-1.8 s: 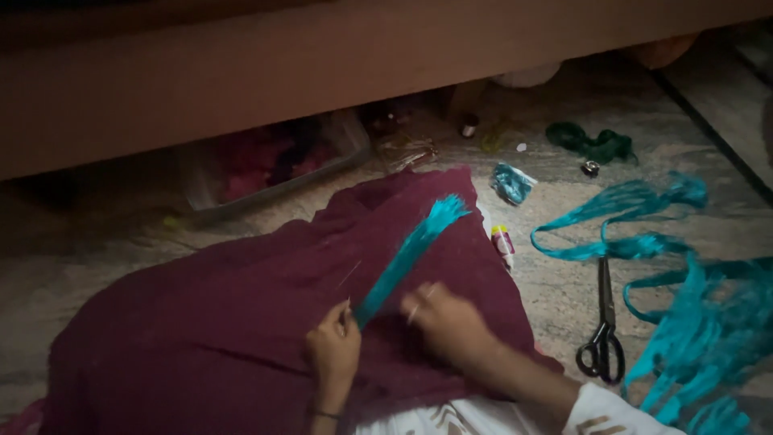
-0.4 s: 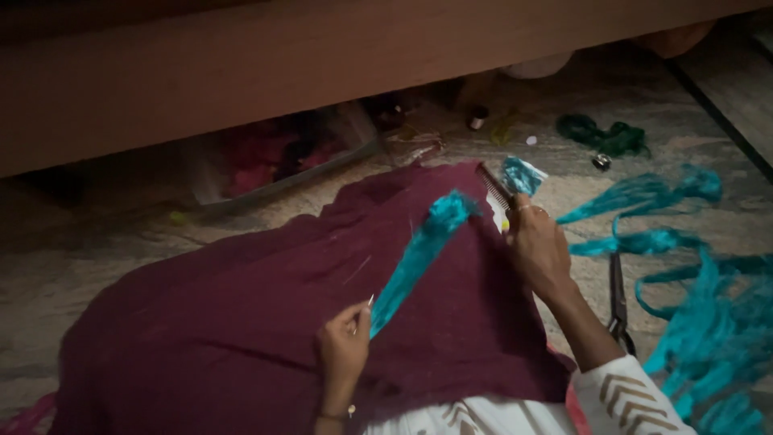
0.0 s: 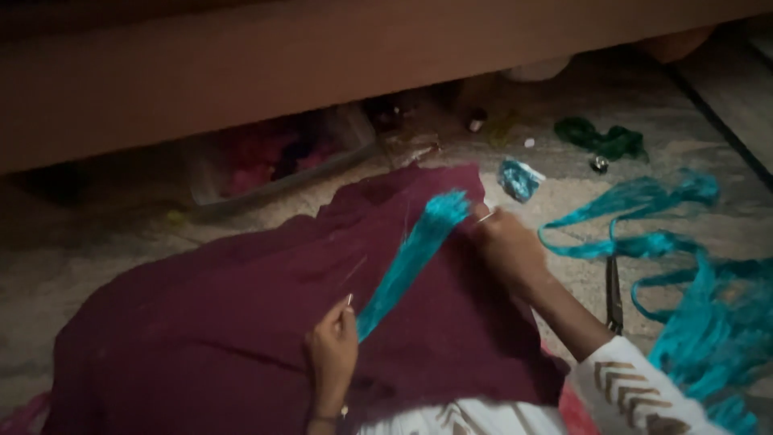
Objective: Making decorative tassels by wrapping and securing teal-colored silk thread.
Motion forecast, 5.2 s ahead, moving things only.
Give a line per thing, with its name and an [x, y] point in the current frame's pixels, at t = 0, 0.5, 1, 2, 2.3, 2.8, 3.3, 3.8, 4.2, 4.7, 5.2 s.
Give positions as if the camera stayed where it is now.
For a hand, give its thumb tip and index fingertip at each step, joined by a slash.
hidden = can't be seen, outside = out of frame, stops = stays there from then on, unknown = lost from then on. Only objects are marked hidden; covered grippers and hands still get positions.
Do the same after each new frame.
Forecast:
short teal silk thread bundle: [413, 259] [414, 265] [411, 261] [413, 258] [409, 257] [412, 260] [407, 272] [422, 300] [436, 208] [422, 93] [392, 102]
small brown comb: [476, 214] [471, 193] [445, 238] [466, 222] [456, 211] [475, 227] [440, 257] hidden hidden hidden hidden
left hand: [346, 304]/[347, 291] [350, 318]/[351, 308] [356, 320]/[353, 309] [358, 319]/[355, 306] [360, 319]/[356, 308] [357, 321]/[354, 311] [342, 311]/[346, 325] [411, 266]/[415, 254] [371, 88]/[371, 81] [390, 69]/[391, 79] [399, 52]/[402, 66]
right hand: [489, 222]/[484, 202] [478, 220]/[478, 212] [476, 238]/[469, 226] [474, 233]/[472, 228] [477, 239]/[466, 224] [493, 227]/[486, 219] [477, 284]/[480, 290] [423, 258]/[415, 247] [454, 125]/[445, 122] [410, 47]/[406, 54] [417, 66]/[412, 63]

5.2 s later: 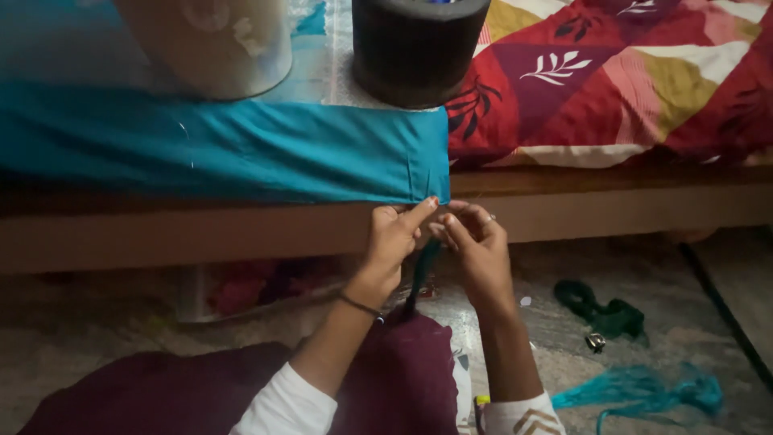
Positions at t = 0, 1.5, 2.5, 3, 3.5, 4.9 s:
short teal silk thread bundle: [422, 275] [448, 271] [444, 362] stops
large black-handled scissors: outside outside outside outside hidden [481, 301]
teal and silver silk saree: [223, 123] [223, 123] [349, 155] [389, 131] [294, 144] [224, 134]
left hand: [434, 202]/[434, 213] [438, 203]/[432, 213] [409, 191]/[409, 173] [393, 179]/[391, 177] [427, 191]/[434, 184] [425, 190]/[430, 187]
right hand: [449, 217]/[445, 211] [456, 223]/[455, 210] outside outside unknown

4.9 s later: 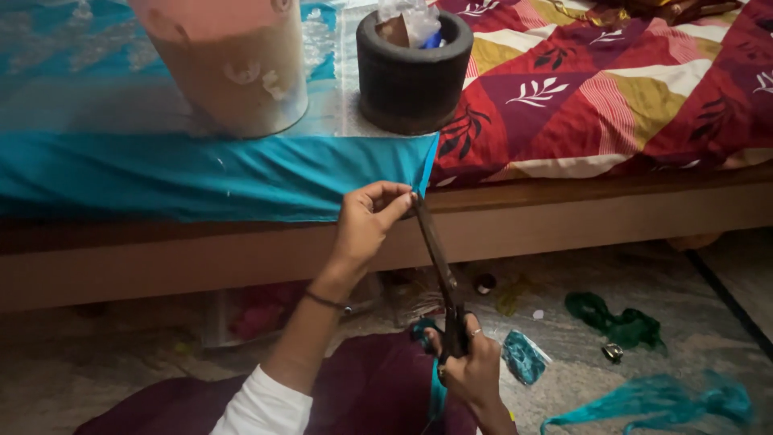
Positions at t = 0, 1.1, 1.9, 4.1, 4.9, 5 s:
large black-handled scissors: [447, 285] [445, 273] [445, 266] hidden hidden hidden
teal and silver silk saree: [217, 151] [217, 152] [220, 153] [174, 122] [88, 91] [92, 100]
plastic container with pink lid: [230, 58] [230, 58] [230, 58] [230, 58] outside [276, 2]
left hand: [408, 196]/[414, 193] [407, 199]/[412, 197] [407, 203]/[409, 193] [293, 234]/[294, 228] [320, 175]/[285, 134] [333, 178]/[307, 141]
right hand: [432, 329]/[452, 333] [429, 317]/[451, 327] [452, 328]/[447, 314] [465, 392]/[466, 373] outside outside

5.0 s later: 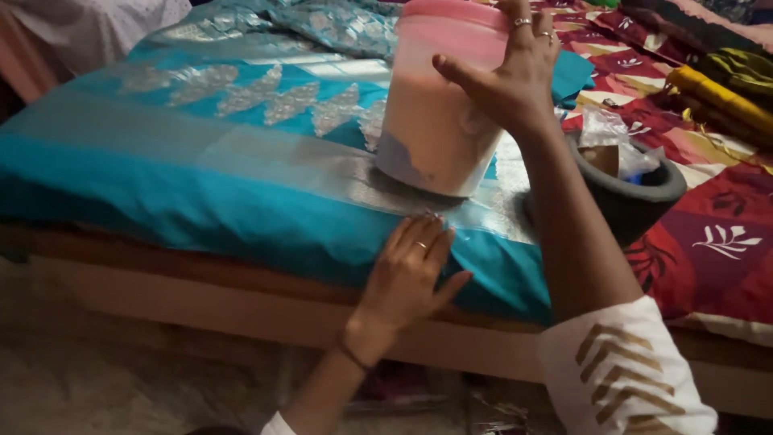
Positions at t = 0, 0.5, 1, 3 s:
teal and silver silk saree: [268, 160] [288, 166] [275, 155] hidden
plastic container with pink lid: [443, 99] [422, 122] stops
dark stone mortar: [626, 191] [626, 191] [564, 191] [493, 175]
left hand: [472, 271]/[448, 228] [232, 143]/[203, 127] [171, 121]/[163, 136] unknown
right hand: [445, 65]/[501, 3] [513, 187]/[561, 99] [481, 194]/[561, 174] [427, 165]/[474, 127]

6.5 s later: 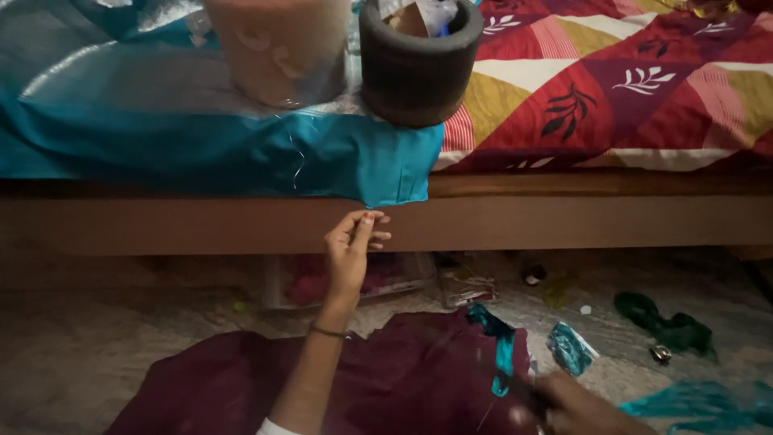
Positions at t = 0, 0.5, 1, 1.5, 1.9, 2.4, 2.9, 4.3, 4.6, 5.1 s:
large black-handled scissors: [505, 381] [469, 278] [468, 268] [487, 275] [490, 257] [483, 240] [479, 242] [486, 244] [480, 238] [467, 231]
teal and silver silk saree: [205, 109] [197, 100] [200, 102] [195, 95] [194, 92] [198, 95] [195, 107] [181, 91] stops
left hand: [369, 214]/[383, 213] [363, 216]/[378, 222] [366, 216]/[379, 222] [349, 209]/[354, 203] [356, 195]/[359, 188] [361, 206]/[356, 190] [361, 214]/[354, 202] [341, 196]/[355, 194] [343, 197]/[354, 191] [349, 198]/[358, 200]
right hand: [533, 406]/[526, 400] [495, 317]/[498, 314] [494, 304]/[496, 301] [522, 317]/[525, 294] [536, 289]/[536, 281] [523, 273]/[525, 264] [516, 276]/[537, 261] [530, 281]/[544, 264] [522, 272]/[531, 256] [505, 268]/[526, 244]

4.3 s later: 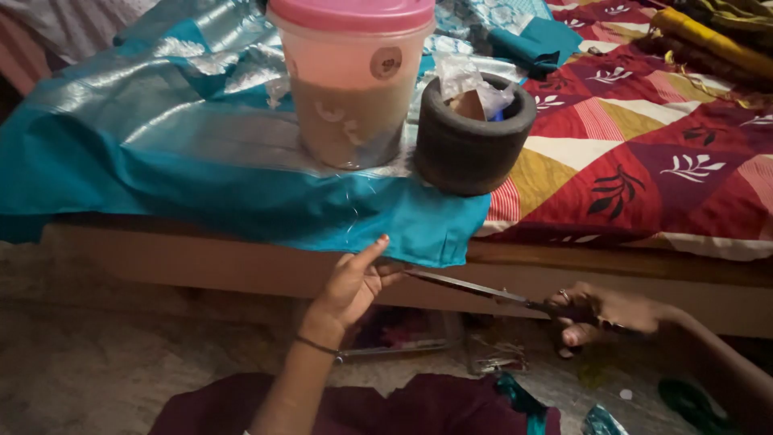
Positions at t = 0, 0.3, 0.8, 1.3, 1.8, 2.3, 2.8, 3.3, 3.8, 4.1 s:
large black-handled scissors: [517, 300] [510, 292] [498, 285] [496, 281] [506, 293] [496, 284] [504, 291] [493, 280] [495, 280] [512, 311]
right hand: [562, 342]/[576, 325] [553, 332]/[562, 315] [537, 326]/[558, 303] [535, 319]/[547, 305] [547, 333]/[565, 318] [535, 319]/[534, 297] [547, 328]/[543, 303] [535, 315]/[549, 302] [532, 315]/[545, 308] [553, 348]/[542, 317]

